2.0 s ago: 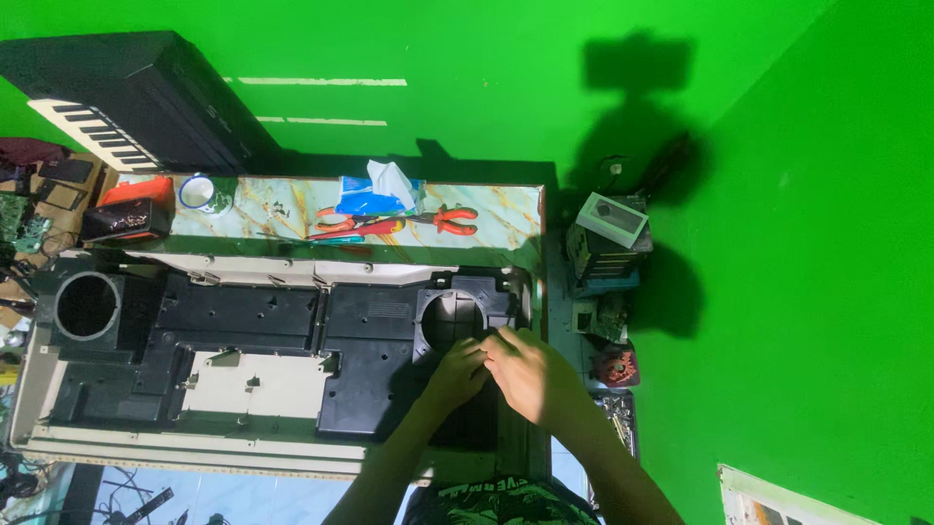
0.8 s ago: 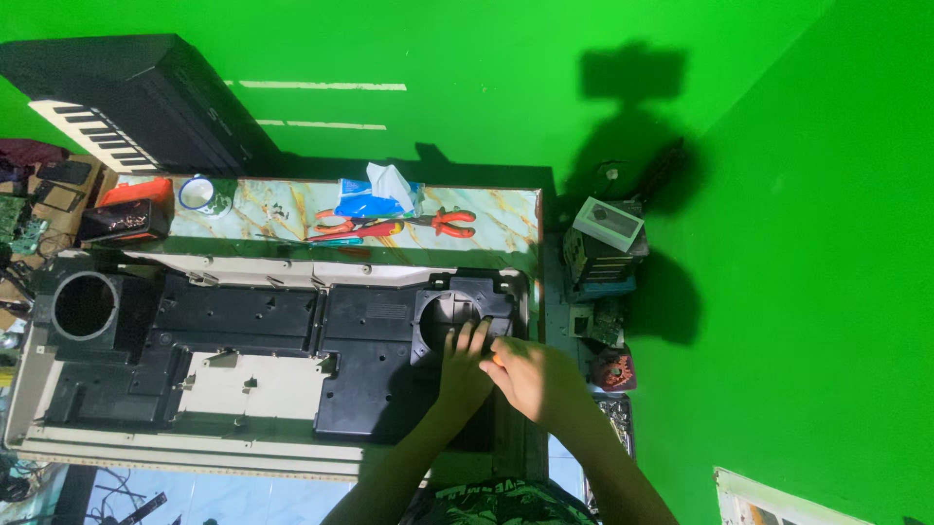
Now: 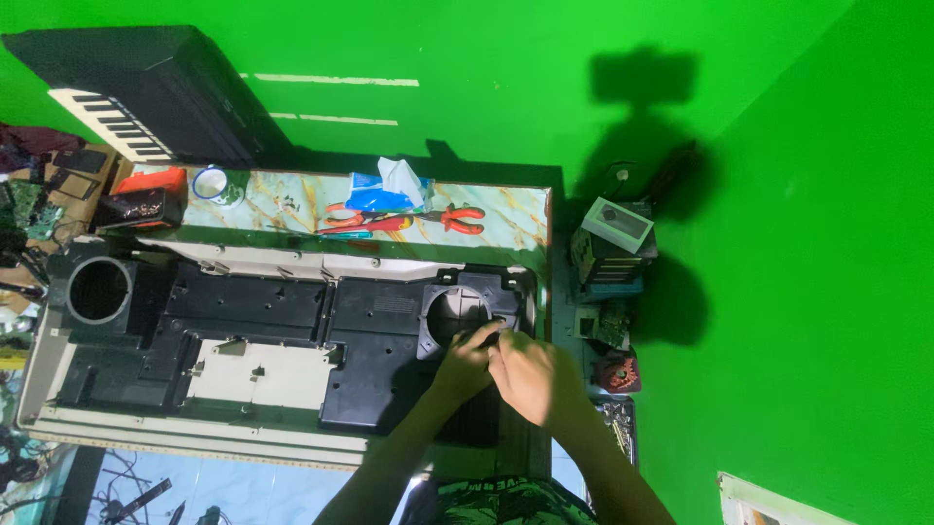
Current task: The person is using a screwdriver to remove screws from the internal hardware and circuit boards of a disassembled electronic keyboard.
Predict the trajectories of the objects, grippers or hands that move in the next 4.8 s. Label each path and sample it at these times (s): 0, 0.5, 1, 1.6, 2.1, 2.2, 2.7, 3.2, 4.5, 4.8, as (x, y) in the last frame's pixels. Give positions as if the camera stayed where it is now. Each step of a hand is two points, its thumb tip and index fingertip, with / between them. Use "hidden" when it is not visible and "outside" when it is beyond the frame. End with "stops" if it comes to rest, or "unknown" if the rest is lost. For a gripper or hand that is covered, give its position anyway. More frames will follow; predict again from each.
orange and black screwdriver: (498, 343) (492, 348) (491, 349) (503, 353) stops
right hand: (494, 349)/(509, 350) (491, 354)/(503, 347) (491, 358)/(502, 344) (517, 353)/(509, 340) (503, 371)/(506, 360) stops

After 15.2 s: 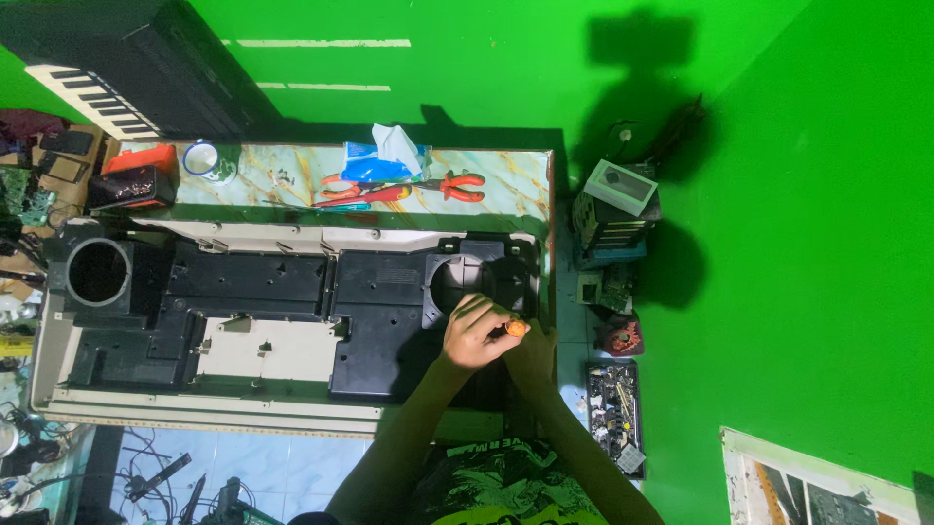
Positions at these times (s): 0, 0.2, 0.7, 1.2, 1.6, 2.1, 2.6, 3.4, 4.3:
orange and black screwdriver: (515, 327) (514, 327) (514, 328) (517, 328) (512, 330) (493, 339) (443, 336) (445, 358) (437, 356)
left hand: (524, 331)/(508, 323) (521, 331)/(504, 322) (519, 332)/(504, 323) (521, 332)/(506, 323) (522, 333)/(504, 325) (508, 341)/(497, 328) (454, 339)/(447, 326) (454, 355)/(453, 346) (454, 362)/(454, 356)
right hand: (504, 337)/(513, 330) (504, 338)/(513, 330) (503, 337)/(513, 331) (504, 338)/(514, 331) (504, 339)/(514, 332) (506, 344)/(517, 338) (504, 359)/(513, 352) (467, 362)/(462, 356) (470, 354)/(465, 350)

